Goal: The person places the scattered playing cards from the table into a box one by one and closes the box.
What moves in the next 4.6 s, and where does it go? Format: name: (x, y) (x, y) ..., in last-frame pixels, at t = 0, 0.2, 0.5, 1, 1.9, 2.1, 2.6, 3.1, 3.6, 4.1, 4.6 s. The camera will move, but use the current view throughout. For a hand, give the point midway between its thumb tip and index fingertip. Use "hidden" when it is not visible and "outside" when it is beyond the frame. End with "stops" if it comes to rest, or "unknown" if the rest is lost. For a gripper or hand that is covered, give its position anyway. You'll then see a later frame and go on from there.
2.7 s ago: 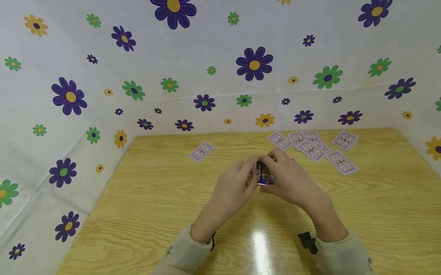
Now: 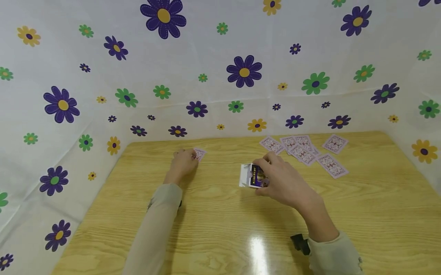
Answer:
pink-backed playing card: (196, 156) (195, 158) (196, 163) (200, 169) (202, 170) (201, 169) (200, 167) (213, 159) (224, 164) (231, 171) (235, 174)
left hand: (191, 158) (190, 161) (190, 162) (192, 168) (193, 170) (192, 170) (191, 163) (201, 151) (212, 156) (219, 162) (223, 163)

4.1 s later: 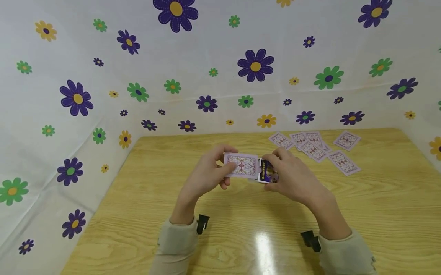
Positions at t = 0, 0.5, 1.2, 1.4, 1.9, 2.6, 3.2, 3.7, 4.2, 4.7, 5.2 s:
pink-backed playing card: (241, 166) (245, 169) (254, 168) (255, 168) (258, 169) (259, 167) (260, 167) hidden hidden hidden hidden
left hand: (229, 157) (233, 158) (236, 156) (235, 156) (239, 160) (245, 164) (250, 164) (252, 165) (253, 166) (252, 165) (246, 163)

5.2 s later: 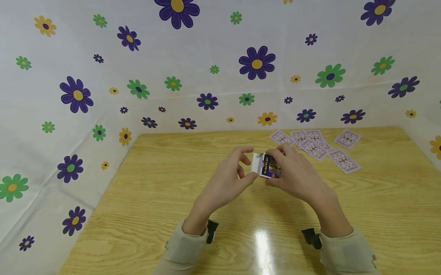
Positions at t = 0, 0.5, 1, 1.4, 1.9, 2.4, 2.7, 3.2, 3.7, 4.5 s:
purple playing card box: (271, 167) (272, 163) (275, 156) (275, 154) (271, 152) (267, 153) (266, 153) (257, 155) (248, 156) (240, 158)
left hand: (247, 161) (242, 173) (243, 180) (246, 171) (250, 167) (253, 165) (252, 164) (240, 150) (239, 153) (235, 155)
right hand: (257, 166) (258, 162) (262, 156) (261, 154) (259, 153) (255, 153) (254, 152) (258, 146) (252, 154) (244, 162)

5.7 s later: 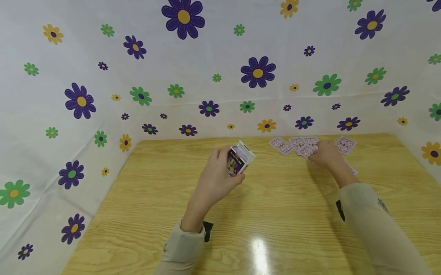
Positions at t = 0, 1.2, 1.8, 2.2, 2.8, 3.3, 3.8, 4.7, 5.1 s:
purple playing card box: (235, 162) (235, 163) (234, 164) (235, 164) (235, 166) (239, 168) (243, 170) (244, 172) (247, 174)
pink-backed playing card: (310, 153) (309, 152) (310, 153) (307, 146) (297, 148) (282, 147) (276, 152) (271, 164) (272, 166)
left hand: (230, 160) (230, 162) (229, 162) (229, 162) (232, 163) (235, 166) (238, 167) (239, 170) (241, 172)
right hand: (301, 152) (303, 155) (304, 150) (303, 141) (297, 142) (281, 148) (278, 151) (272, 159) (271, 158)

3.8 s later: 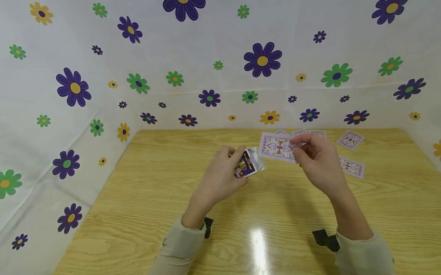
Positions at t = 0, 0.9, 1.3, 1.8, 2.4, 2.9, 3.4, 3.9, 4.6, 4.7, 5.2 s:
purple playing card box: (243, 165) (245, 167) (247, 169) (248, 167) (247, 165) (248, 165) (248, 166) (251, 167) stops
pink-backed playing card: (279, 148) (274, 161) (275, 162) (274, 160) (273, 158) (270, 158) (265, 160) (264, 163) hidden hidden hidden
left hand: (239, 161) (239, 165) (242, 167) (242, 165) (243, 164) (244, 164) (244, 164) (245, 165) stops
right hand: (281, 146) (275, 154) (274, 154) (274, 150) (274, 149) (271, 150) (266, 153) (265, 153) (261, 157) stops

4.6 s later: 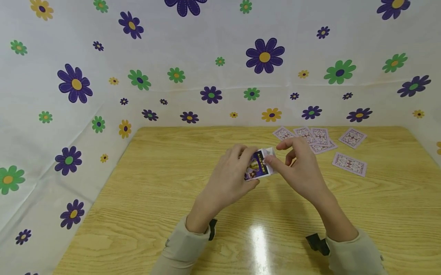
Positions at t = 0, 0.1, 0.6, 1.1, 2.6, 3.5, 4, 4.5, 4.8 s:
purple playing card box: (254, 166) (254, 166) (255, 166) (250, 163) (238, 159) stops
left hand: (249, 164) (249, 164) (250, 164) (244, 160) (234, 156) stops
right hand: (263, 154) (263, 154) (264, 155) (273, 148) (341, 165) (341, 172) (341, 173) (340, 172) (339, 168)

